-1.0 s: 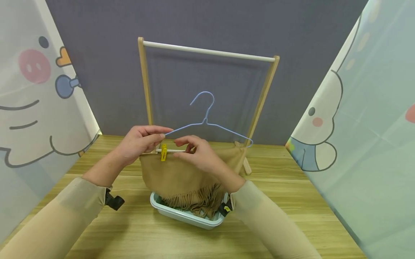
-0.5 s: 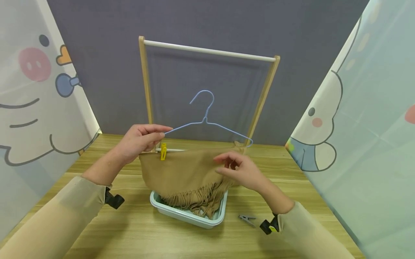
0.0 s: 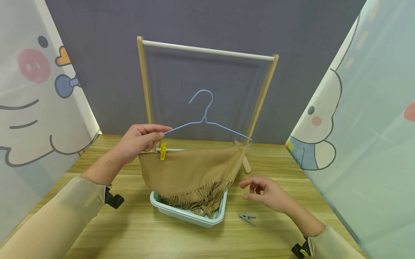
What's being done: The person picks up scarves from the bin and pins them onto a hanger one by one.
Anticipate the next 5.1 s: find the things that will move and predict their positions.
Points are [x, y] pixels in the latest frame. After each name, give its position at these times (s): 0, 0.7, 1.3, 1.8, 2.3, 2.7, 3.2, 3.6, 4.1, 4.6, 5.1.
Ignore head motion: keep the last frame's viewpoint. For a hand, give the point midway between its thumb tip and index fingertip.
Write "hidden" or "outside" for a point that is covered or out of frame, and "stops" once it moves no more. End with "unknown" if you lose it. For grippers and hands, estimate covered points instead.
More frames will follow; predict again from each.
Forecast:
gray clothespin: [247, 219] [247, 219] [249, 212] [256, 185] [255, 162] [245, 148] [240, 144] [238, 145] [237, 146] [235, 143] [234, 141]
right hand: [242, 196] [254, 224] [255, 219] [258, 186] [260, 162] [251, 149] [245, 144] [243, 145] [240, 146] [240, 143] [238, 141]

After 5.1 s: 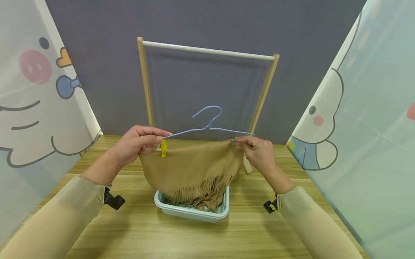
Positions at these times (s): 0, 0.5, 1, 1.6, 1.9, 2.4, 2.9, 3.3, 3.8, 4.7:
blue wire hanger: [207, 129] [208, 131] [207, 128] [205, 124] [205, 125] [203, 125] [202, 123] [206, 116] [216, 99] [242, 72]
tan fringed scarf: [194, 170] [194, 169] [194, 170] [194, 173] [194, 174] [195, 175] [197, 176] [201, 171] [207, 158] [220, 137]
gray clothespin: [234, 142] [233, 142] [236, 142] [237, 145] [237, 146] [237, 150] [240, 152] [242, 146] [250, 135] [268, 116]
yellow clothespin: [164, 149] [164, 148] [163, 148] [162, 149] [162, 149] [161, 149] [162, 147] [167, 138] [175, 118] [198, 86]
left hand: [162, 138] [160, 139] [160, 137] [162, 133] [162, 133] [160, 133] [161, 131] [156, 126] [160, 136] [168, 149]
right hand: [238, 142] [238, 142] [237, 141] [241, 142] [253, 135] [239, 138] [238, 135] [242, 128] [253, 115] [278, 91]

